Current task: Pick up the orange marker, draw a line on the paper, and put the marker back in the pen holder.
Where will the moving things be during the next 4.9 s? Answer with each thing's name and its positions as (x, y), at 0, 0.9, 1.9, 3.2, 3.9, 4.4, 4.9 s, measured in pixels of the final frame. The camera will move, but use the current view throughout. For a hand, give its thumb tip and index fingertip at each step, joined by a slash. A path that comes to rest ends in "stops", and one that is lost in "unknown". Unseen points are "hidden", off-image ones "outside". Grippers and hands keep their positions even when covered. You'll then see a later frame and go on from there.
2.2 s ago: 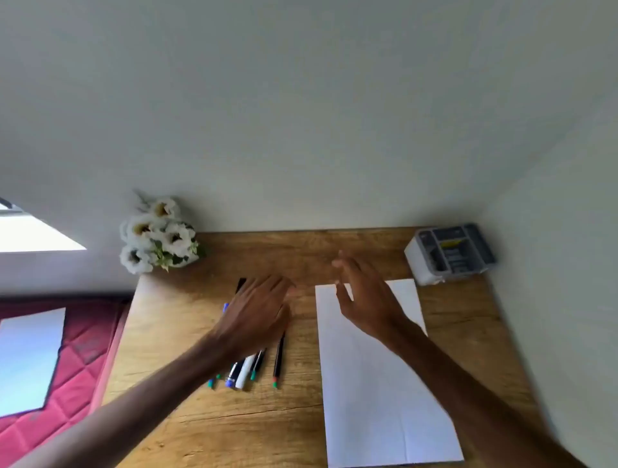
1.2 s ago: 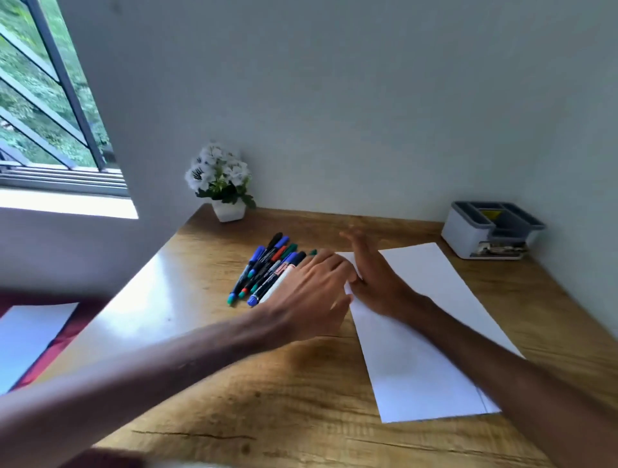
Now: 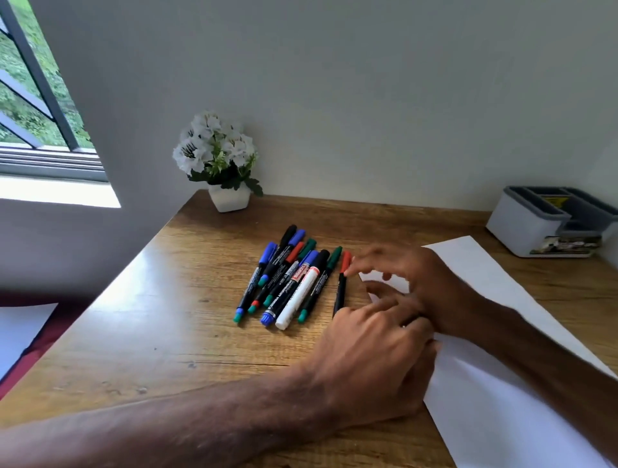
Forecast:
black marker with orange trim: (341, 288) (401, 240) (472, 280) (472, 291) (510, 374) (500, 462) outside
orange marker cap: (346, 262) (375, 261) (405, 288) (379, 255) (390, 292) (391, 298) (392, 297)
white sheet of paper: (497, 352) (504, 386) outside stops
left hand: (439, 341)/(426, 341) (448, 363)/(422, 364) (390, 282)/(398, 282) (382, 268)/(373, 251) (391, 355)/(393, 304) (404, 363)/(396, 300) (403, 362)/(395, 303)
right hand: (363, 283)/(345, 270) (386, 255)/(388, 244) (442, 291)/(425, 277) (471, 281)/(443, 266) (441, 340)/(430, 341) (408, 466)/(398, 449) outside

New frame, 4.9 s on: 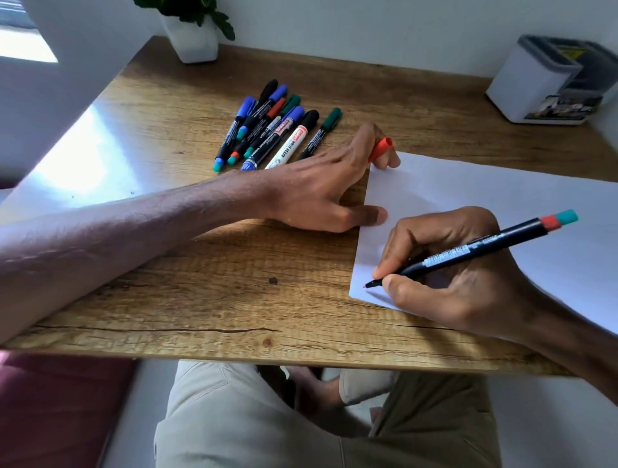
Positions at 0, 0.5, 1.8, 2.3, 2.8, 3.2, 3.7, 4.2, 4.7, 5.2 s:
black marker with orange trim: (470, 250) (466, 255) hidden hidden (484, 224) (499, 193) (460, 77) (444, 116) (461, 110) (439, 104)
orange marker cap: (381, 148) (381, 150) hidden hidden (383, 152) (387, 123) (350, 97) (353, 113) (353, 113) (364, 112)

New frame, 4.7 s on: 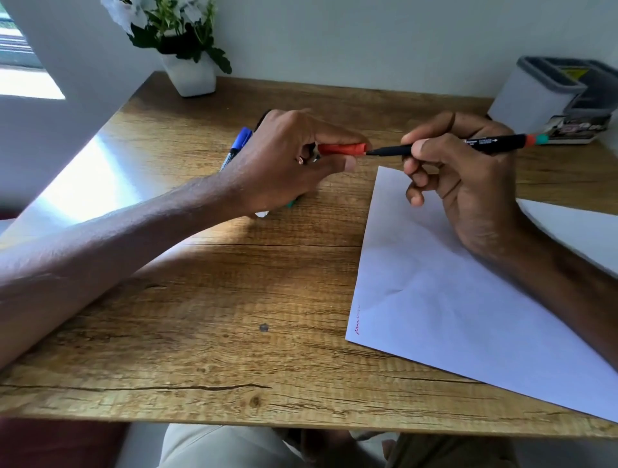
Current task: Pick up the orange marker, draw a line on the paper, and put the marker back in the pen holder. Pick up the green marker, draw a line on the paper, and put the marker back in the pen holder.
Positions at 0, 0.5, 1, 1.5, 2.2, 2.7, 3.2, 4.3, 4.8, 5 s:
black marker with orange trim: (457, 146) (430, 141) (434, 129) (465, 116) outside (575, 63) hidden (586, 68) stops
orange marker cap: (343, 149) (352, 150) (362, 138) (435, 91) outside (592, 42) hidden (609, 56) stops
black marker with green trim: hidden hidden hidden hidden hidden hidden hidden (343, 147) (414, 125) (413, 166)
green marker cap: hidden hidden hidden hidden hidden hidden hidden hidden (347, 148) (357, 179)
left hand: (352, 159)/(362, 133) (365, 159)/(371, 140) (373, 147)/(374, 141) (456, 101)/(450, 55) (468, 198)/(471, 158) (466, 196)/(471, 158) (474, 192)/(467, 157) (298, 120)/(321, 103) (343, 144)/(347, 131) (358, 166)/(356, 156)
right hand: (415, 142)/(400, 144) (387, 143)/(386, 148) (398, 131)/(396, 128) (457, 129)/(456, 110) outside (573, 66)/(592, 21) (560, 61)/(565, 42) (350, 161)/(328, 149) (404, 145)/(409, 124) (386, 180)/(378, 159)

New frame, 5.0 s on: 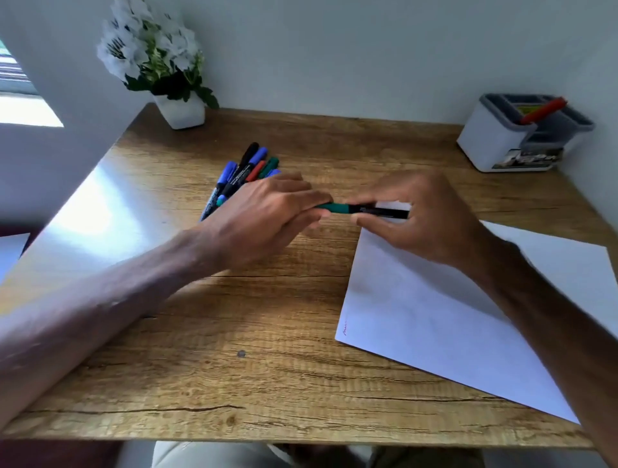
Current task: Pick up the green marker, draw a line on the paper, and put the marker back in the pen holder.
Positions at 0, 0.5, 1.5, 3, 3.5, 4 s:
black marker with green trim: (372, 210) (364, 224) (461, 270) hidden hidden (434, 281)
green marker cap: (334, 207) (335, 218) (336, 231) hidden hidden (339, 232)
left hand: (327, 207)/(328, 193) (327, 217)/(319, 208) (349, 284)/(339, 239) unknown
right hand: (354, 215)/(347, 196) (339, 222)/(330, 208) (395, 253)/(383, 251) unknown

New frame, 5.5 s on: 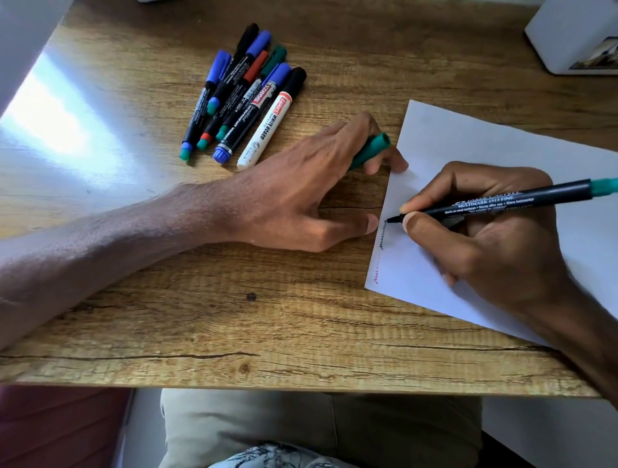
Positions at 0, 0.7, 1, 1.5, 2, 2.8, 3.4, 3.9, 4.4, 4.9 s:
black marker with green trim: (504, 202) (507, 194) (501, 181) (561, 91) (522, 125) (513, 116) (478, 109) (492, 93) (550, 17) outside
green marker cap: (370, 150) (363, 151) (367, 141) (364, 91) (367, 106) (390, 132) (392, 125) (402, 111) outside outside
left hand: (382, 216)/(375, 164) (385, 212)/(374, 166) (400, 191)/(387, 151) (387, 128)/(374, 113) (391, 122)/(373, 120) (389, 124)/(382, 145) (403, 118)/(393, 141) (419, 112)/(415, 132) outside (455, 113)/(454, 114)
right hand: (401, 212)/(404, 220) (413, 203)/(414, 209) (420, 188)/(419, 198) (464, 97)/(454, 108) (432, 122)/(425, 125) (422, 124)/(426, 114) (464, 69)/(410, 106) (472, 55)/(435, 93) (527, 24)/outside outside

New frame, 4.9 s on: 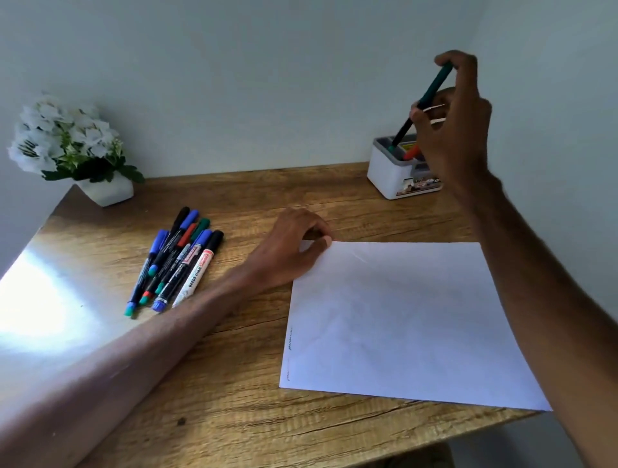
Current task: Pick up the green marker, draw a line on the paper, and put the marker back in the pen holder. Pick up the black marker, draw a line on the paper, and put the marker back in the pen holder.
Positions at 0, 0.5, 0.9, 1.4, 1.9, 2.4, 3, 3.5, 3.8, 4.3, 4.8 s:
black marker with green trim: (421, 106) (403, 147) (401, 151) (398, 157) stops
green marker cap: (440, 78) (413, 133) (419, 143) stops
white-barrelled black marker: (196, 272) (196, 272) (196, 272) (196, 272) (181, 267) (173, 267) (237, 258) (243, 265) (251, 264) (255, 240) (303, 261)
black marker cap: (214, 240) (214, 240) (214, 240) (214, 240) (218, 244) (195, 200) (237, 253) (244, 254) (246, 249) (219, 234) (244, 266)
left hand: (327, 239)/(328, 238) (327, 239)/(328, 238) (316, 223)/(320, 225) (222, 248)/(210, 236) (220, 244)/(201, 235) (200, 209)/(205, 230) (235, 258)/(234, 247) (239, 260)/(241, 239) (237, 257)/(239, 237) (216, 241)/(217, 242) (262, 306)/(261, 270)
right hand: (411, 109)/(441, 60) (404, 132)/(404, 125) (349, 150)/(346, 145) (262, 249)/(256, 248) (256, 247)/(250, 247) (248, 243)/(245, 250) (258, 258)/(247, 242) (248, 259)/(243, 246) (249, 252)/(245, 241) (283, 228)/(268, 231) (302, 246)/(301, 245)

